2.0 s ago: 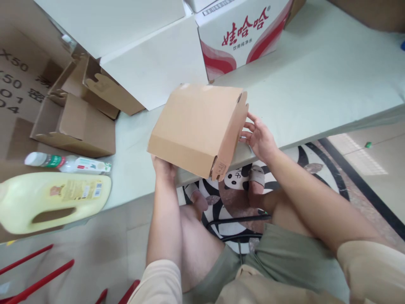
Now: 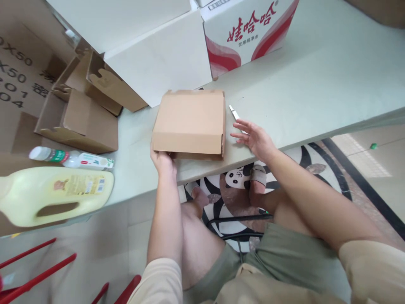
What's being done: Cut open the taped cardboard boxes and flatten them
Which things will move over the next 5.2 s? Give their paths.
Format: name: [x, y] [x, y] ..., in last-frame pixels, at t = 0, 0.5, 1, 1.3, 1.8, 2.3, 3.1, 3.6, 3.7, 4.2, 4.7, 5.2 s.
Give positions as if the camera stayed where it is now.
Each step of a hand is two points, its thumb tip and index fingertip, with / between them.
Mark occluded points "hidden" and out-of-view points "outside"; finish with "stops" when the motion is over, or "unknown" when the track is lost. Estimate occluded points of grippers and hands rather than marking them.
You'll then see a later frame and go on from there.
brown cardboard box with notched flaps: [189, 124] [192, 125] [194, 126] [194, 125] [194, 126] [194, 126] [195, 127] stops
right hand: [248, 122]/[236, 122] [247, 122]/[235, 124] [245, 124]/[235, 125] [245, 124]/[235, 126] [245, 125]/[235, 127] [244, 125]/[235, 127] [242, 127]/[234, 129] [239, 130]/[232, 131] [239, 130]/[232, 131] [239, 131]/[232, 132] [237, 133]/[231, 134] [236, 136]/[232, 135]

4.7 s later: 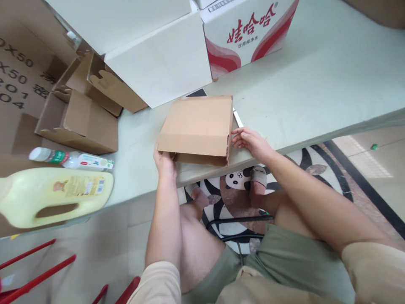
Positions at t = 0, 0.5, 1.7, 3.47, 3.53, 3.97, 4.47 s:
brown cardboard box with notched flaps: [196, 129] [196, 129] [197, 129] [201, 124] [198, 124] [189, 122] [187, 120]
left hand: [173, 141]/[166, 138] [173, 142]/[166, 138] [173, 142]/[167, 138] [176, 141]/[165, 130] [175, 140]/[162, 130] [164, 142]/[164, 137] [158, 143]/[163, 137]
right hand: [237, 134]/[231, 135] [236, 136]/[232, 136] [235, 137]/[232, 136] [239, 132]/[229, 129] [237, 136]/[228, 127] [223, 154]/[219, 129] [227, 150]/[215, 134]

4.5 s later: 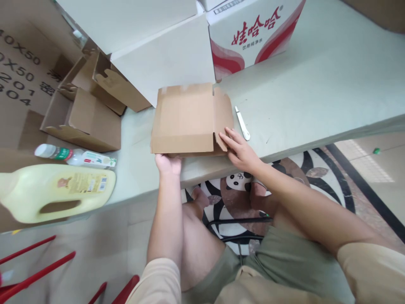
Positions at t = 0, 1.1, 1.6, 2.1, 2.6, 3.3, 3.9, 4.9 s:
brown cardboard box with notched flaps: [190, 120] [192, 122] [193, 122] [192, 121] [192, 120] [194, 119] [221, 115] hidden
left hand: [161, 143]/[166, 136] [165, 143]/[170, 137] [166, 144]/[169, 141] [167, 145]/[169, 139] [169, 144]/[170, 139] [172, 142]/[168, 135] [191, 145]/[186, 130] unknown
right hand: [229, 151]/[217, 135] [228, 152]/[221, 134] [229, 154]/[223, 135] [229, 154]/[223, 134] [228, 151]/[224, 131] [228, 151]/[225, 130] [244, 132]/[244, 116] [239, 138]/[235, 125]

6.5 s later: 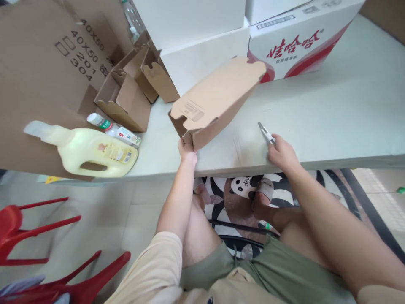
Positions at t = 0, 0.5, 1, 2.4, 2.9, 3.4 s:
brown cardboard box with notched flaps: [215, 103] [219, 104] [231, 121] [238, 134] [254, 143] [228, 148]
left hand: [191, 130]/[191, 134] [190, 130]/[191, 130] [198, 131]/[194, 131] [206, 137]/[198, 140] [208, 139]/[203, 126] [196, 135]/[199, 139]
right hand: [266, 142]/[268, 135] [263, 140]/[260, 135] [247, 155]/[261, 125] [287, 136]/[269, 137] unknown

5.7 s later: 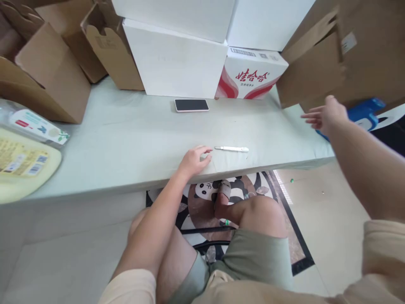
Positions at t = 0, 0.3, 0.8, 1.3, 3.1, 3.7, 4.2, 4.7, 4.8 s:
brown cardboard box with notched flaps: [312, 66] [278, 70] hidden hidden hidden hidden hidden hidden hidden
taped brown cardboard box: [41, 72] [41, 72] [41, 72] [148, 114] [186, 137] [192, 132] [187, 134] [191, 138] [192, 139]
white utility knife: [232, 149] [232, 149] [232, 149] [232, 149] [232, 149] [232, 149] [231, 147] [243, 141] [244, 141]
left hand: [210, 156]/[214, 153] [202, 157]/[207, 153] [170, 150]/[177, 151] [75, 149]/[64, 133] [170, 139]/[189, 137] [182, 150]/[187, 139] [182, 140]/[199, 140] unknown
right hand: [324, 93]/[307, 108] [233, 126]/[228, 134] [42, 105]/outside [153, 105]/[143, 98] [230, 157]/[229, 133] [228, 164]/[227, 135] [237, 150]/[236, 147] [256, 148]/[244, 155] [256, 148]/[243, 151]

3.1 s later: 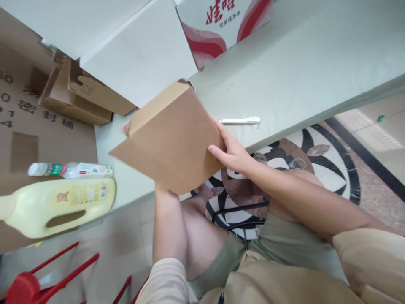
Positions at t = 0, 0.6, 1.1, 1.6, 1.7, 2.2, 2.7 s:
taped brown cardboard box: [172, 138] [175, 130] [172, 134] [183, 134] [184, 134] [166, 128] [164, 125]
white utility knife: [241, 121] [241, 121] [234, 121] [228, 116] [231, 114] [223, 141] [242, 113]
left hand: [140, 157]/[164, 142] [156, 161]/[170, 142] [145, 156]/[172, 142] unknown
right hand: [209, 147]/[206, 115] [207, 158]/[201, 120] [240, 122]/[239, 119] [241, 121]/[235, 133] [243, 121]/[234, 128] [231, 143]/[223, 148] [246, 127]/[240, 115]

